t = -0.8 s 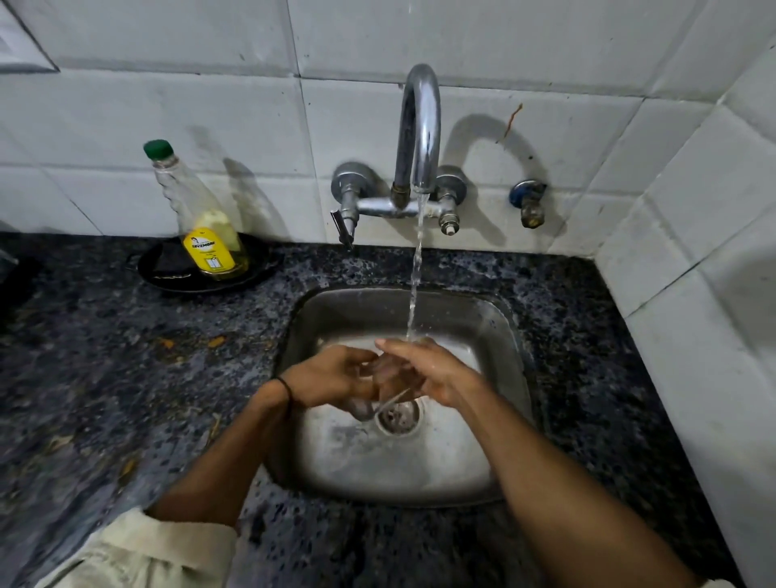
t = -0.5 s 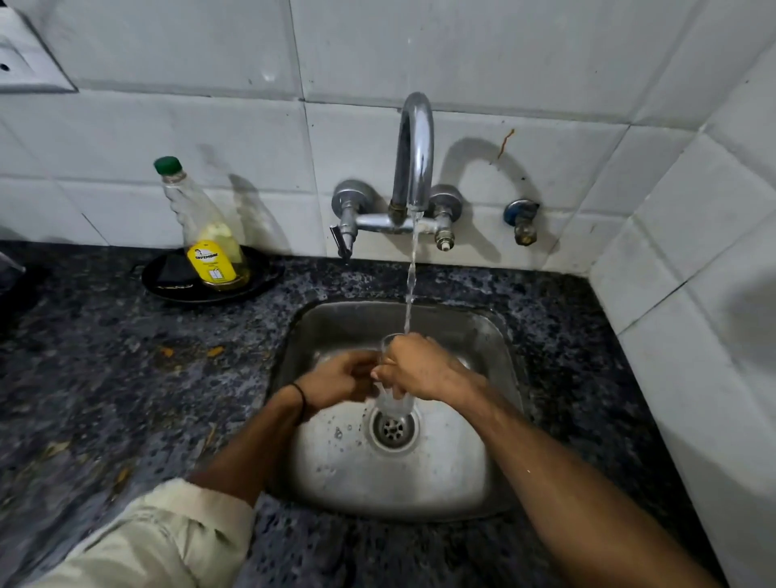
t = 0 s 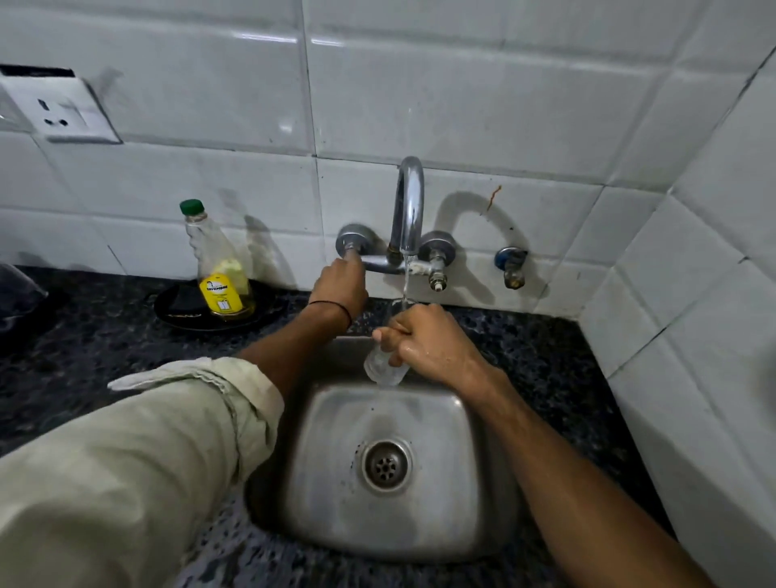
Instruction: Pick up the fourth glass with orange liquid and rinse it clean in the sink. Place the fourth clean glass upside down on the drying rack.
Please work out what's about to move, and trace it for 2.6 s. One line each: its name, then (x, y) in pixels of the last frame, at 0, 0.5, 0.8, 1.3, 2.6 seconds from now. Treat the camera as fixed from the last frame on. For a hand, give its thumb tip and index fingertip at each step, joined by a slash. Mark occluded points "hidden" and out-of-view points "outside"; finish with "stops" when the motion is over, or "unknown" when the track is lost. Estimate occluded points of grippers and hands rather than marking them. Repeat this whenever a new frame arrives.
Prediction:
clear drinking glass: (392, 349) (382, 360) (365, 371) (325, 387) outside
left hand: (347, 277)/(349, 260) (388, 327)/(387, 337) (390, 386)/(376, 346) (349, 402)/(331, 350) outside
right hand: (375, 329)/(398, 353) (404, 335)/(396, 348) (394, 371)/(373, 381) (298, 426)/(320, 378) outside

